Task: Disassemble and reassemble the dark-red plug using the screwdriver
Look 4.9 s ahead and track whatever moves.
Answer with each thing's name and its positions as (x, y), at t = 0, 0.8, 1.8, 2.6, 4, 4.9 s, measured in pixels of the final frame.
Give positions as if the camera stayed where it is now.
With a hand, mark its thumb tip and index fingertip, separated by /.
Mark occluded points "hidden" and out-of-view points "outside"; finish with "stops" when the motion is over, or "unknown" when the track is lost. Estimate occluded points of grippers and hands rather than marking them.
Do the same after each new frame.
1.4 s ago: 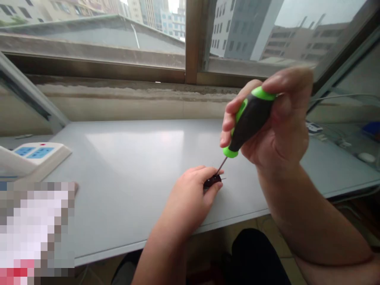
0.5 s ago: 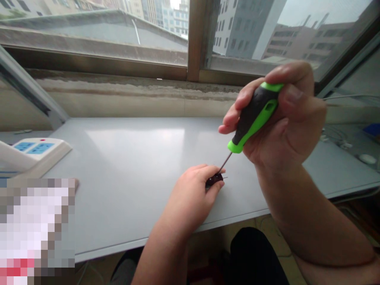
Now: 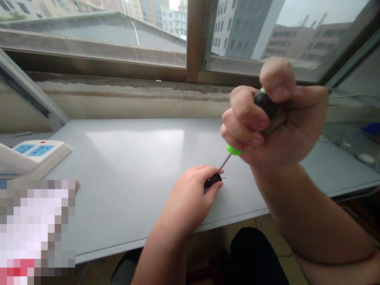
green and black screwdriver: (256, 115) (253, 114) (247, 117) (249, 117) (255, 116) (283, 110)
right hand: (250, 83)/(279, 104) (274, 61)/(256, 83) (259, 83)/(255, 84) (270, 82)/(249, 85) (278, 73)/(251, 67) (332, 51)/(304, 79)

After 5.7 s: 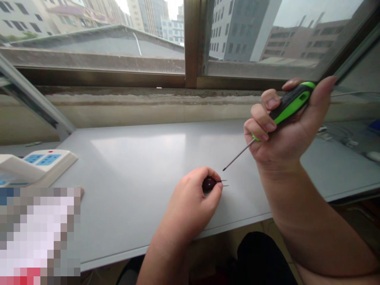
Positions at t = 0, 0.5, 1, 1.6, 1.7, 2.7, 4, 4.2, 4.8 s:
green and black screwdriver: (281, 112) (274, 117) (267, 123) (273, 123) (274, 123) (293, 112) (220, 144) stops
left hand: (220, 186)/(221, 186) (221, 186)/(221, 181) (221, 187)/(223, 185) (221, 187)/(223, 184) (221, 187)/(223, 184) (213, 174)/(215, 177) (218, 181)/(212, 173) (223, 192)/(221, 180) (210, 184)/(212, 167)
right hand: (343, 69)/(293, 91) (316, 69)/(282, 96) (299, 72)/(268, 85) (293, 83)/(283, 91) (320, 73)/(285, 96) (330, 82)/(282, 86) (215, 152)/(214, 148) stops

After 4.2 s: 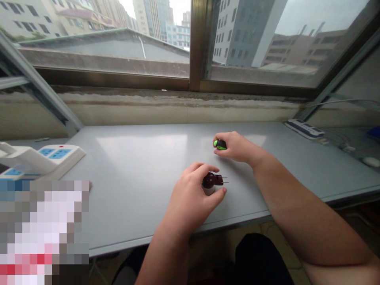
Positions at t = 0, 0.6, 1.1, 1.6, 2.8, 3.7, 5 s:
green and black screwdriver: (220, 145) (220, 144) (306, 117) (277, 134) (261, 141) (256, 138) (260, 139)
dark-red plug with white socket: (212, 180) (206, 177) (211, 176) (216, 178) (219, 178) (223, 180) (226, 182)
left hand: (222, 188)/(221, 177) (211, 180)/(212, 165) (213, 182)/(211, 174) (218, 183)/(222, 170) (223, 183)/(226, 174) (227, 186)/(229, 179) (227, 189)/(232, 174)
right hand: (217, 152)/(215, 148) (215, 151)/(216, 148) (228, 133)/(229, 129) (307, 118)/(258, 129) (290, 118)/(270, 121) (259, 144)/(253, 118) (272, 116)/(276, 117)

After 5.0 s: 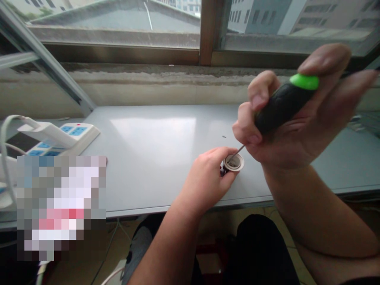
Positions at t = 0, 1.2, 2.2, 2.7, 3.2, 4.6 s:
green and black screwdriver: (279, 109) (277, 102) (278, 96) (274, 97) (276, 98) (237, 215)
dark-red plug with white socket: (232, 164) (231, 165) (209, 155) stops
left hand: (233, 171)/(239, 157) (232, 171)/(238, 157) (190, 157)/(176, 139) (115, 186)/(84, 166) unknown
right hand: (305, 71)/(306, 80) (333, 44)/(289, 62) (327, 56)/(299, 72) (306, 63)/(285, 79) (308, 61)/(279, 81) (240, 237)/(222, 198)

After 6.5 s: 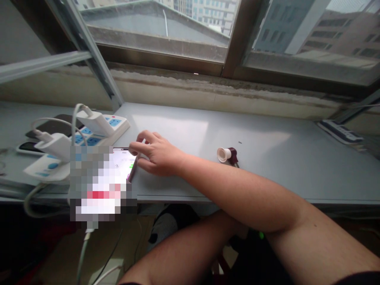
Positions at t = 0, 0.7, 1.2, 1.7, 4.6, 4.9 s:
green and black screwdriver: hidden hidden hidden hidden (302, 90) (278, 113)
dark-red plug with white socket: (228, 155) (228, 155) (228, 155) (228, 155) (237, 159) (236, 160)
right hand: (137, 158)/(131, 156) (136, 160)/(132, 156) (153, 153)/(156, 159) (231, 164)/(225, 149) (272, 115)/(315, 44) (259, 134)/(287, 88)

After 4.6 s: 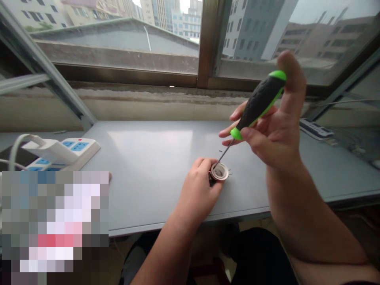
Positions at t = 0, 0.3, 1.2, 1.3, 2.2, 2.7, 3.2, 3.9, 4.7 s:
green and black screwdriver: (255, 108) (240, 131) (252, 138) (251, 137) (257, 135) (254, 133) (254, 130) (254, 134) (253, 136)
right hand: (232, 134)/(259, 64) (226, 153)/(244, 105) (241, 148)/(272, 122) (242, 142)/(269, 122) (280, 118)/(273, 118) (282, 116)/(263, 109) (278, 108)/(253, 105) (281, 123)/(247, 111) (278, 137)/(259, 122)

